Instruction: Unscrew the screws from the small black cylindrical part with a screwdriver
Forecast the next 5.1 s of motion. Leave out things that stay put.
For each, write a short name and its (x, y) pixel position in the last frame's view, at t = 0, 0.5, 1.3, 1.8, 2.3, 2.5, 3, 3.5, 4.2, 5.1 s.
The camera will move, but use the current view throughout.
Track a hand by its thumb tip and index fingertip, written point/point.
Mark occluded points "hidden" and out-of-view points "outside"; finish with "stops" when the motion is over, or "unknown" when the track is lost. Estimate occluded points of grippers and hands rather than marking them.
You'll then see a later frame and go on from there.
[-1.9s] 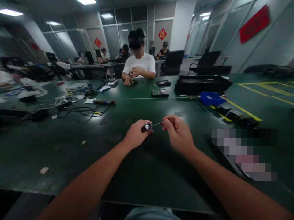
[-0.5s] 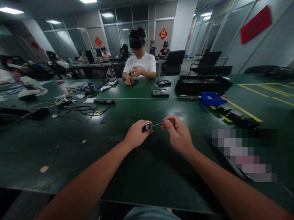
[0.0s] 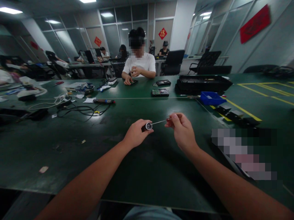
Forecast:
small red-handled screwdriver: (167, 120) (161, 124) (165, 122) (163, 122) (162, 125) (160, 125) (166, 121) (164, 124) (163, 122) (163, 121)
right hand: (172, 114)/(169, 116) (160, 122)/(164, 126) (170, 114)/(166, 119) (167, 117)/(165, 119) (160, 123)/(163, 125) (161, 125)/(159, 124) (170, 114)/(167, 119) (165, 118)/(166, 123) (167, 117)/(163, 118) (167, 116)/(164, 118)

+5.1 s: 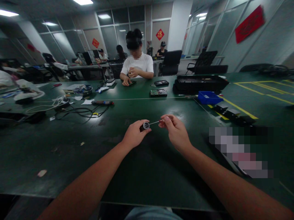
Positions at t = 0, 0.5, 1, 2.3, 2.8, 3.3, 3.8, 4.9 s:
small round black and silver insert: (146, 126) (147, 126) (147, 126) (147, 125) (147, 126) (148, 125) (148, 125) (155, 134)
right hand: (165, 116)/(162, 118) (167, 115)/(164, 117) (165, 116)/(163, 118) (167, 115)/(164, 117) (164, 117)/(162, 119) (164, 117)/(162, 118) (170, 113)/(168, 116) (165, 121)/(162, 120)

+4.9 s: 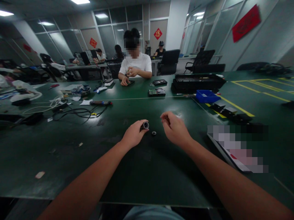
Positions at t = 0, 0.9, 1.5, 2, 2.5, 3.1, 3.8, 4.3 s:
small red-handled screwdriver: (164, 119) (161, 126) (159, 125) (182, 137) (206, 149) (185, 135) (159, 117) (161, 117)
small round black and silver insert: (154, 133) (153, 128) (150, 129) (147, 125) (147, 125) (147, 126) (146, 125) (146, 124)
left hand: (147, 129)/(149, 122) (150, 130)/(151, 124) (151, 133)/(155, 126) (149, 129)/(150, 122) stops
right hand: (163, 120)/(160, 120) (156, 127)/(151, 127) (152, 128)/(152, 123) (165, 113)/(163, 118) (188, 122)/(194, 130) (177, 108)/(182, 123) (161, 111)/(158, 116) (167, 109)/(163, 117)

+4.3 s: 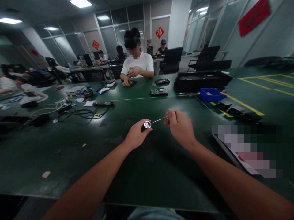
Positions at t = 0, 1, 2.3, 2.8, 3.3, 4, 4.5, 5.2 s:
small red-handled screwdriver: (164, 118) (162, 120) (160, 124) (164, 120) (164, 120) (160, 132) hidden hidden
small round black and silver insert: (147, 125) (147, 125) (147, 125) (147, 124) (149, 127) (152, 144) (154, 146) (151, 129)
left hand: (150, 129)/(151, 122) (149, 129)/(151, 121) (149, 129)/(150, 121) (148, 128)/(150, 120) (149, 130)/(152, 122) (148, 130)/(150, 122) (148, 130)/(150, 122) (153, 133)/(157, 126)
right hand: (169, 109)/(165, 118) (167, 113)/(162, 116) (161, 121)/(158, 121) (171, 112)/(168, 116) (169, 114)/(166, 118) (155, 134)/(156, 135) (156, 148)/(154, 147) (154, 130)/(150, 130)

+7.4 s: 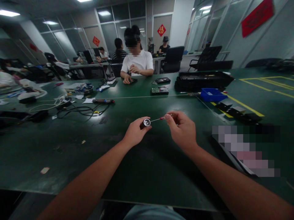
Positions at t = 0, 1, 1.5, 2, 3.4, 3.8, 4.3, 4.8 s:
small black cylindrical part with silver rim: (146, 123) (146, 124) (146, 125) (146, 124) (145, 124) (148, 127) stops
small red-handled screwdriver: (162, 118) (161, 123) (160, 121) (162, 118) hidden hidden (161, 124) (162, 123)
small round black and silver insert: (147, 122) (148, 123) (148, 124) (148, 124) (147, 150) (151, 127) stops
left hand: (150, 127)/(150, 119) (150, 128)/(151, 119) (150, 128)/(151, 120) (150, 128)/(151, 120) (148, 127)/(149, 119) (154, 130)/(156, 123) stops
right hand: (166, 115)/(166, 115) (162, 117)/(171, 128) (162, 121)/(161, 119) (167, 114)/(163, 116) (147, 152)/(146, 151) (154, 127)/(152, 127) (154, 126)/(155, 124) (157, 123)/(157, 122)

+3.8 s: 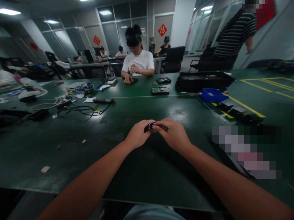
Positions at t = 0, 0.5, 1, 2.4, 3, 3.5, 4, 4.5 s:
small red-handled screwdriver: hidden (162, 124) (163, 123) (161, 120) (161, 124) (165, 119) (164, 119) (161, 122)
right hand: (155, 127)/(153, 126) (155, 126)/(156, 123) (159, 123)/(158, 122) (164, 118)/(163, 120) (161, 124)/(159, 123) (171, 112)/(167, 115) (170, 114)/(166, 115) (161, 120)/(164, 123)

